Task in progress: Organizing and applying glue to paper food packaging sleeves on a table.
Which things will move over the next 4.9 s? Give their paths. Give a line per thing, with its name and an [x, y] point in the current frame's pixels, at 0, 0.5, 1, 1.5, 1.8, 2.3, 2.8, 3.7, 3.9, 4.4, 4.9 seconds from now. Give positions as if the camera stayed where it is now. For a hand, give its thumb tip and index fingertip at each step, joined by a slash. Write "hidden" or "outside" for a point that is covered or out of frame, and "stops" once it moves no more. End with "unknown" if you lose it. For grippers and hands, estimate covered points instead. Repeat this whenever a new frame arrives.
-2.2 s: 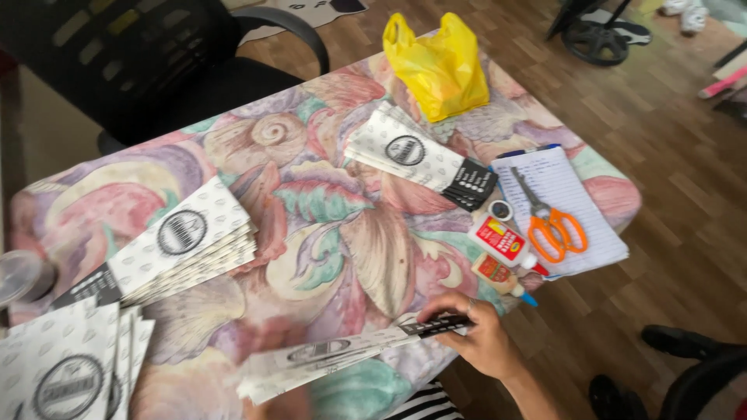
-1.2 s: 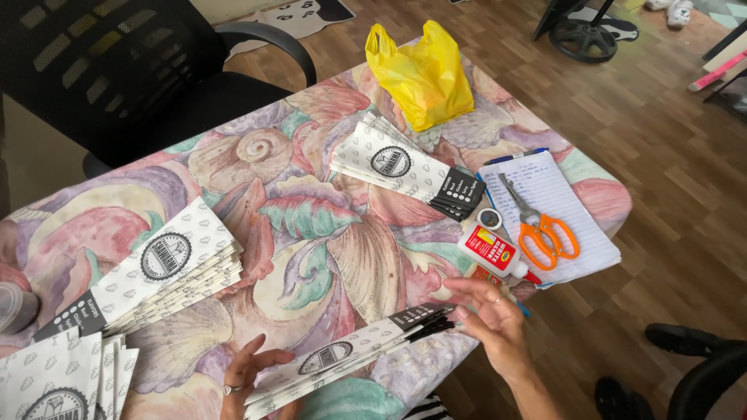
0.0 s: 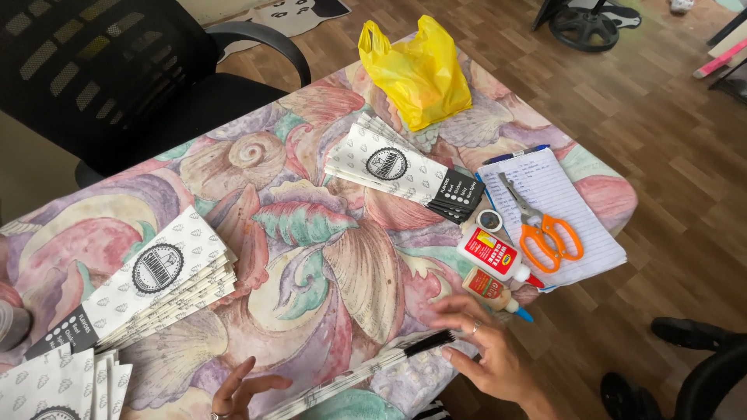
stack of printed paper sleeves: [353, 376] [358, 380] outside outside outside [379, 397] [346, 372] [408, 175] [401, 172] stops
shawarma paper sleeve: hidden hidden hidden hidden hidden hidden hidden hidden hidden [165, 401] [291, 334]
shawarma paper sleeve: hidden hidden hidden hidden hidden hidden hidden hidden hidden outside [246, 377]
left hand: outside/[248, 359] [280, 419]/[270, 369] [449, 417]/[416, 363] [450, 411]/[447, 405] [430, 388]/[427, 390] [392, 410]/[380, 354] [288, 400]/[265, 357] unknown
right hand: [442, 350]/[430, 326] [448, 347]/[444, 345] [442, 391]/[453, 358] [436, 415]/[454, 380] [447, 401]/[454, 369] [457, 368]/[459, 337] [435, 349]/[423, 323] [477, 177]/[478, 161] [475, 186]/[475, 168] [385, 324]/[368, 311] [348, 419]/[332, 393]

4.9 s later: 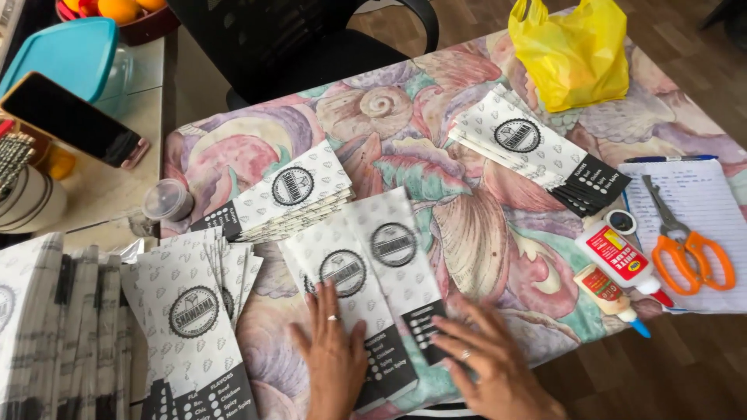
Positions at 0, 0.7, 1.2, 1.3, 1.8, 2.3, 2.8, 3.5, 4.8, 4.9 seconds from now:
shawarma paper sleeve: [403, 271] [443, 267] [444, 269] [445, 270] [486, 256] [491, 256] [491, 256] [503, 257] stops
shawarma paper sleeve: [353, 297] [326, 299] [326, 299] [326, 299] [325, 296] [422, 274] [425, 279] [451, 272] [458, 273] [458, 273]
shawarma paper sleeve: [306, 278] [359, 280] [359, 280] [359, 280] [359, 280] [359, 280] [359, 280] [359, 280] [404, 295] [405, 295]
left hand: [357, 322]/[325, 282] [490, 374]/[478, 361] [478, 359]/[481, 351] [476, 360]/[480, 351] [384, 367]/[390, 329] [463, 372]/[458, 357] [462, 372]/[460, 368] [480, 363]/[490, 333] [432, 392]/[430, 389] [430, 385]/[427, 386]
right hand: [441, 359]/[431, 333] [498, 366]/[494, 348] [497, 353]/[500, 352] [504, 351]/[498, 351] [529, 341]/[517, 324] [478, 374]/[474, 358] [478, 366]/[477, 362] [535, 344]/[529, 322] [446, 384]/[445, 379] [447, 379]/[446, 379]

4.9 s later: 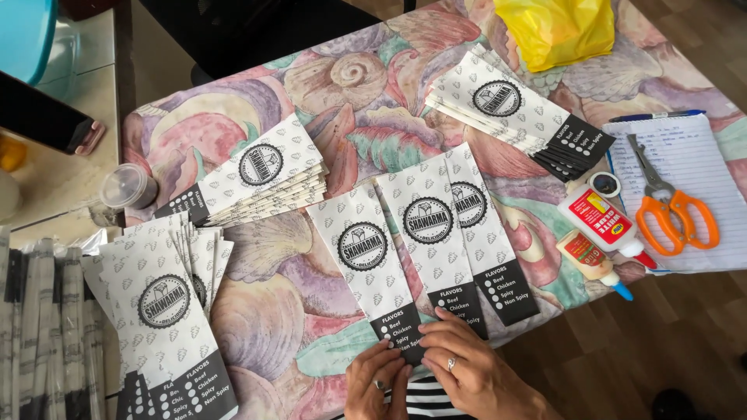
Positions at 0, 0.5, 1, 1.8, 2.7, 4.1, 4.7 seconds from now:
shawarma paper sleeve: [372, 274] [373, 272] [388, 272] stops
shawarma paper sleeve: [175, 324] [175, 324] [175, 324] [321, 285] [329, 291] [338, 292] [339, 289]
shawarma paper sleeve: hidden hidden hidden [154, 332] [154, 332] [263, 319] [266, 320]
left hand: [410, 363]/[407, 364] [405, 360]/[413, 348] [274, 373]/[278, 340] [360, 331]/[339, 308] [376, 386]/[366, 379] [317, 366]/[307, 338] [328, 411]/[314, 397]
right hand: [425, 356]/[425, 356] [453, 347]/[448, 324] [446, 348]/[437, 326] [422, 357]/[410, 340] [379, 384]/[378, 373] [378, 379]/[366, 366] [333, 401]/[330, 390]

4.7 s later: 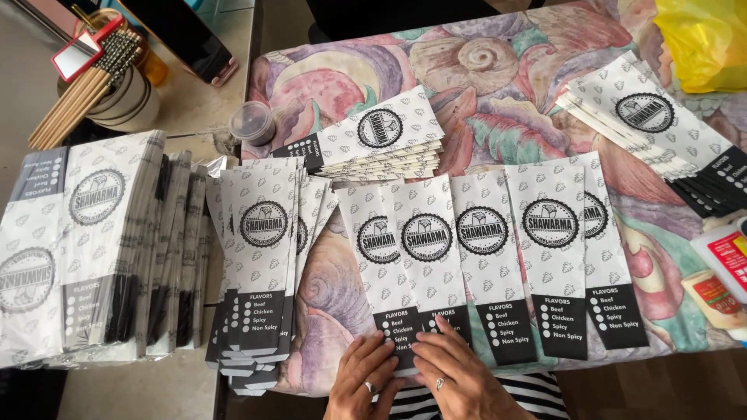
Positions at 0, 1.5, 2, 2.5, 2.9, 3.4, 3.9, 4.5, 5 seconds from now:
shawarma paper sleeve: [384, 275] [388, 282] [395, 272] [399, 264] stops
white glue bottle with red cap: [730, 257] [730, 257] [730, 257] [730, 257] outside outside [685, 352] [718, 356] [699, 357]
left hand: [408, 379]/[398, 362] [391, 365]/[387, 362] unknown
right hand: [413, 371]/[414, 360] [410, 364]/[417, 363] [426, 359]/[419, 364] outside outside outside [675, 365]/[696, 345] [700, 365]/[720, 358] [684, 369]/[706, 359]

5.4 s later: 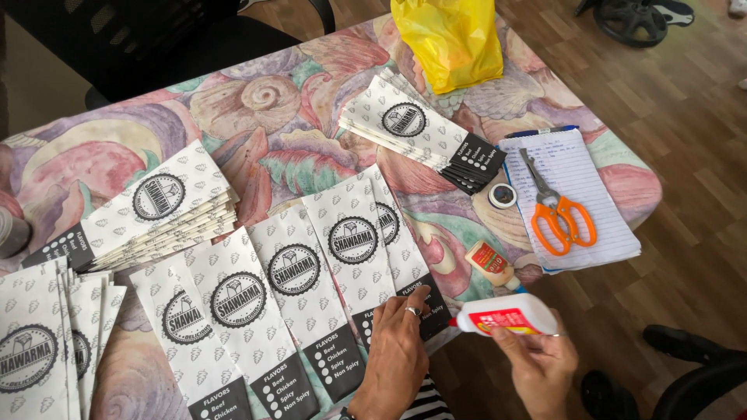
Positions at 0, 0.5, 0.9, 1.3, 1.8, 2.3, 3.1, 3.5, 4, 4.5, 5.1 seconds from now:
white glue bottle with red cap: [504, 317] [534, 318] [467, 335] [440, 347] [466, 342] [443, 348] [479, 343] [401, 367] [425, 361] [422, 358] [357, 390]
left hand: [400, 334]/[426, 291] [410, 333]/[429, 301] [385, 364]/[378, 317] [387, 375]/[375, 318] [385, 364]/[373, 319] [357, 359]/[374, 317] [344, 351]/[345, 321] [342, 402]/[325, 343] [336, 392]/[324, 346] [309, 384]/[322, 349] outside/[266, 385]
right hand: [492, 333]/[508, 317] [528, 332]/[546, 314] [461, 351]/[475, 327] [431, 364]/[442, 340] [456, 355]/[467, 337] [434, 362]/[446, 342] [473, 356]/[488, 334] [391, 384]/[404, 357] [416, 376]/[427, 351] [415, 374]/[426, 349] [349, 409]/[358, 384]

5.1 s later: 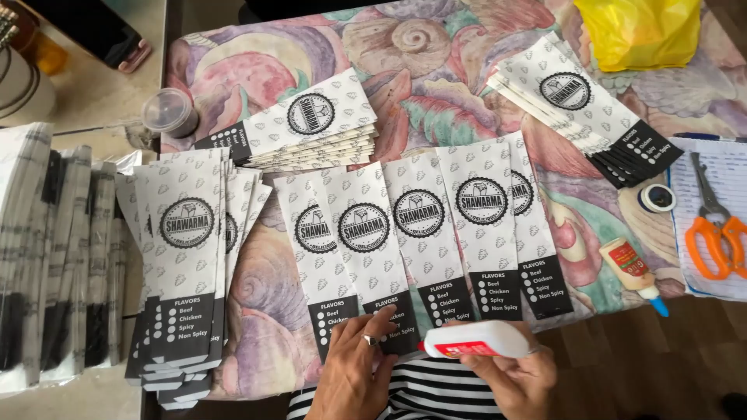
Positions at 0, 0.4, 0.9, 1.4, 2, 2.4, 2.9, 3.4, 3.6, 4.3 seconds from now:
white glue bottle with red cap: [474, 342] [447, 346] [455, 347] [432, 352] [466, 338] [392, 344] [406, 343] [369, 350] [421, 339] [607, 277]
left hand: [390, 355]/[391, 311] [388, 365]/[387, 309] [394, 359]/[386, 311] [371, 339]/[382, 307] [347, 341]/[346, 318] [330, 372]/[322, 326] [333, 364]/[317, 321] [306, 367]/[319, 320] [308, 360]/[320, 319] [478, 323]/[485, 307]
right hand: [464, 357]/[473, 337] [434, 361]/[442, 335] [446, 363]/[456, 340] [425, 368]/[435, 348] [457, 354]/[468, 327] [387, 364]/[392, 335] [400, 365]/[408, 339] [364, 369]/[369, 340] [417, 359]/[425, 331] [620, 274]/[628, 261]

